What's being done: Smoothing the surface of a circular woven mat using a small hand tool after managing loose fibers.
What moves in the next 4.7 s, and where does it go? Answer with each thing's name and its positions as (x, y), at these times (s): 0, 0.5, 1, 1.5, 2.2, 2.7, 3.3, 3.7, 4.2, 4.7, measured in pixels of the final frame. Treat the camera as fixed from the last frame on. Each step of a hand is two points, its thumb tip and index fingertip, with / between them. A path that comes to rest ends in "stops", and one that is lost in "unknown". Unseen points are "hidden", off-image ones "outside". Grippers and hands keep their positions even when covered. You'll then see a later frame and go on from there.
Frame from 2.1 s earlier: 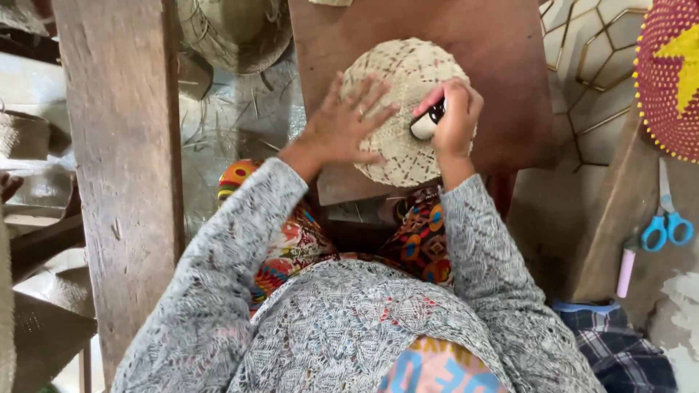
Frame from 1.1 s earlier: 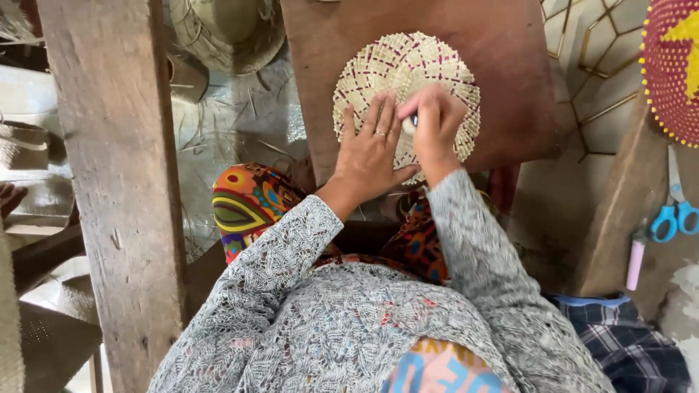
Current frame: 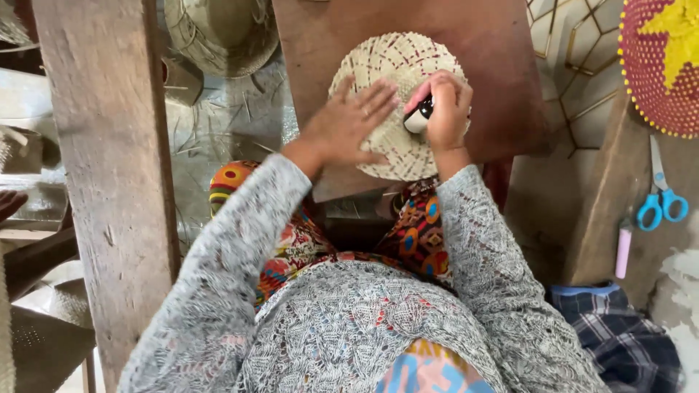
small dark glass bottle with white label: (419, 116) (413, 149) (413, 128) (410, 112) (416, 110) (423, 90) (415, 116) (418, 129) (416, 120) (409, 102)
left hand: (395, 166)/(399, 98) (420, 165)/(400, 98) (420, 167)/(399, 97) (421, 166)/(398, 97) (424, 163)/(400, 91) (398, 169)/(403, 90) (425, 157)/(401, 91) (422, 158)/(400, 88) (422, 155)/(394, 82) (421, 155)/(394, 82)
right hand: (432, 82)/(415, 104) (423, 117)/(403, 138) (426, 103)/(406, 122) (424, 82)/(404, 105) (432, 76)/(410, 100) (432, 63)/(415, 83) (426, 90)/(406, 116) (423, 102)/(406, 124) (422, 94)/(405, 115) (415, 78)/(397, 105)

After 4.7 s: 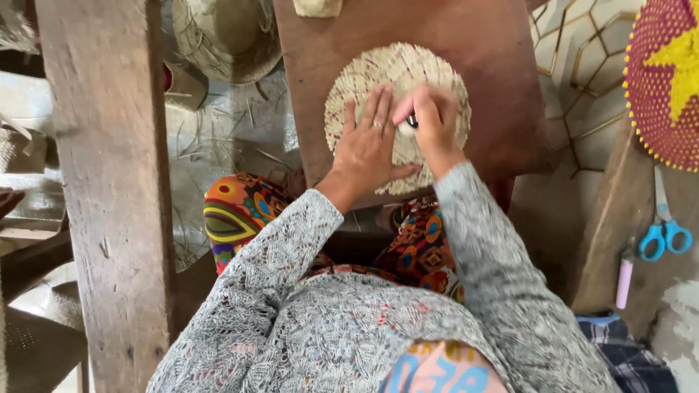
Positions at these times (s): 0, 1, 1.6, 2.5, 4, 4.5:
round cream woven mat with purple pattern: (398, 118) (388, 121) (392, 124) (382, 126) (388, 128) (378, 118)
small dark glass bottle with white label: (410, 123) (418, 136) (411, 149) (420, 121) (410, 162) (420, 121)
left hand: (421, 174)/(395, 101) (415, 168)/(390, 100) (416, 175)/(394, 103) (389, 181)/(403, 108) (412, 177)/(396, 102) (417, 177)/(398, 99)
right hand: (416, 100)/(398, 125) (425, 110)/(408, 129) (416, 119)/(397, 137) (426, 89)/(412, 112) (426, 132)/(404, 149) (436, 95)/(413, 113)

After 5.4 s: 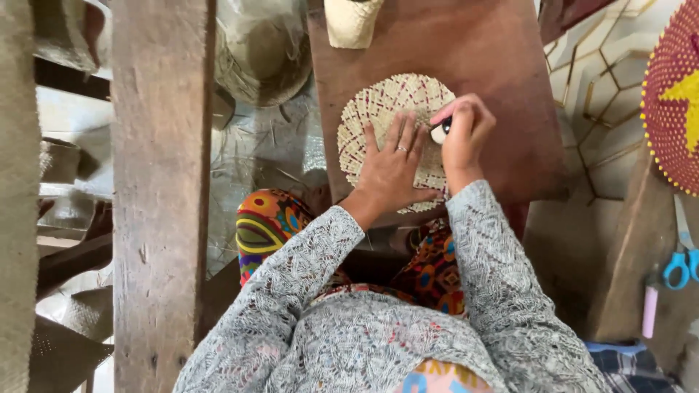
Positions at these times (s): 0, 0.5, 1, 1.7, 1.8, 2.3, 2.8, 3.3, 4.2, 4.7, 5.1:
small dark glass bottle with white label: (442, 130) (448, 173) (448, 173) (448, 169) (448, 171) (448, 174) (448, 166) stops
left hand: (440, 198)/(424, 128) (379, 195)/(363, 154) (345, 195)/(338, 168) (338, 112)/(326, 119) (330, 111)/(316, 116) (342, 122)/(337, 120) (334, 120)/(333, 101) (334, 109)/(335, 113) (337, 168)/(349, 162) (329, 160)/(346, 137) (340, 156)/(352, 151)
right hand: (459, 104)/(441, 124) (463, 149)/(446, 165) (457, 144)/(443, 162) (456, 143)/(442, 161) (457, 144)/(442, 162) (459, 147)/(441, 164) (460, 141)/(445, 157) stops

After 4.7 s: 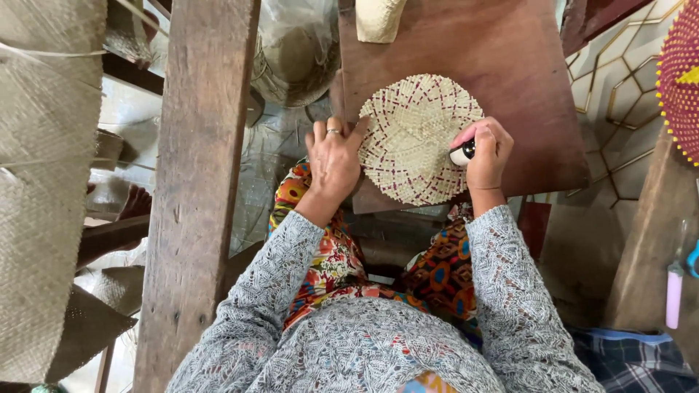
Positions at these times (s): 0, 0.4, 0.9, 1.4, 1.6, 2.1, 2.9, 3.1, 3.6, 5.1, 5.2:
small dark glass bottle with white label: (463, 153) (464, 152) (463, 154) (465, 155) (468, 155) (461, 166) (452, 157) (450, 156) (444, 157) (437, 123) (435, 110)
left hand: (350, 141)/(367, 119) (359, 140)/(371, 136) (359, 149)/(372, 137) (355, 129)/(355, 116) (367, 133)/(372, 123) (405, 146)/(380, 101) (422, 200)/(415, 135) (420, 198)/(418, 177) (388, 222)/(379, 192) (433, 192)/(405, 133) (433, 189)/(406, 130)
right hand: (478, 128)/(463, 145) (477, 128)/(462, 144) (476, 126)/(460, 143) (483, 130)/(466, 148) (494, 130)/(473, 147) (499, 148)/(480, 159) (475, 132)/(455, 145) (471, 133)/(451, 146) (461, 134)/(444, 149) (448, 102)/(430, 122) (446, 88)/(430, 109)

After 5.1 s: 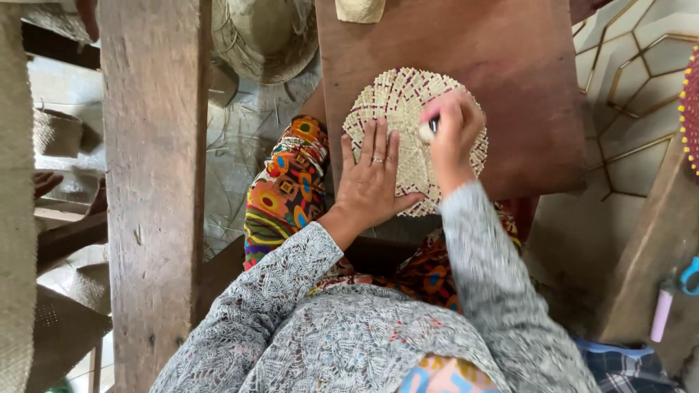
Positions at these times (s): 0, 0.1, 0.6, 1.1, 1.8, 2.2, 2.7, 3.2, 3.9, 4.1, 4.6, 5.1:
round cream woven mat with purple pattern: (414, 141) (415, 143) (414, 143) (402, 144) (400, 144) (402, 144) (413, 148) (412, 148) (410, 143) (410, 142) stops
small dark glass bottle with white label: (430, 129) (428, 113) (431, 129) (433, 164) (425, 129) (430, 167) (441, 165) (416, 158) (414, 195) (416, 146) (415, 154) (421, 173)
left hand: (423, 198)/(394, 132) (423, 196)/(394, 129) (422, 201)/(394, 135) (426, 193)/(398, 121) (424, 190)/(400, 121) (424, 192)/(407, 124) (420, 201)/(404, 140) stops
right hand: (443, 105)/(422, 127) (441, 89)/(422, 113) (443, 103)/(424, 127) (456, 140)/(433, 156) (440, 104)/(419, 127) (441, 142)/(421, 161) (458, 140)/(436, 155) (433, 136)/(412, 151) (433, 163)/(409, 181) (437, 121)/(412, 138) (435, 129)/(408, 150) (439, 143)/(414, 163)

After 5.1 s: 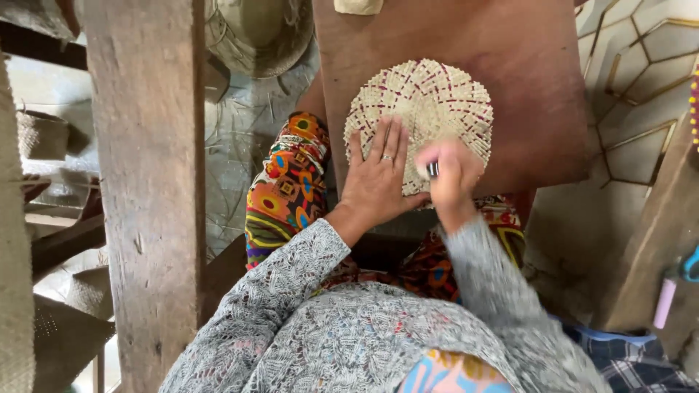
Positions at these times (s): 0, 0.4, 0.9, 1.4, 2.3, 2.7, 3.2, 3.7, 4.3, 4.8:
round cream woven mat with purple pattern: (418, 133) (419, 130) (421, 136) (372, 180) (271, 156) (330, 157) (377, 189) (394, 206) (442, 135) (439, 131)
small dark glass bottle with white label: (429, 169) (432, 170) (517, 143) (464, 200) (344, 349) (325, 333) (363, 263) (362, 241) (545, 199) (490, 184)
left hand: (430, 200)/(406, 130) (431, 198)/(405, 129) (365, 155)/(326, 115) (304, 169)/(303, 152) (202, 210)/(228, 188) (250, 204)/(291, 182) (277, 212)/(309, 192) (297, 207)/(320, 188) (375, 110)/(362, 81) (468, 192)/(454, 130)
right hand: (447, 139)/(421, 159) (454, 132)/(428, 156) (492, 107)/(511, 98) (442, 177)/(445, 156) (332, 355)/(285, 279) (317, 336)/(279, 255) (357, 266)/(318, 193) (355, 251)/(329, 187) (559, 166)/(557, 150) (524, 165)/(489, 163)

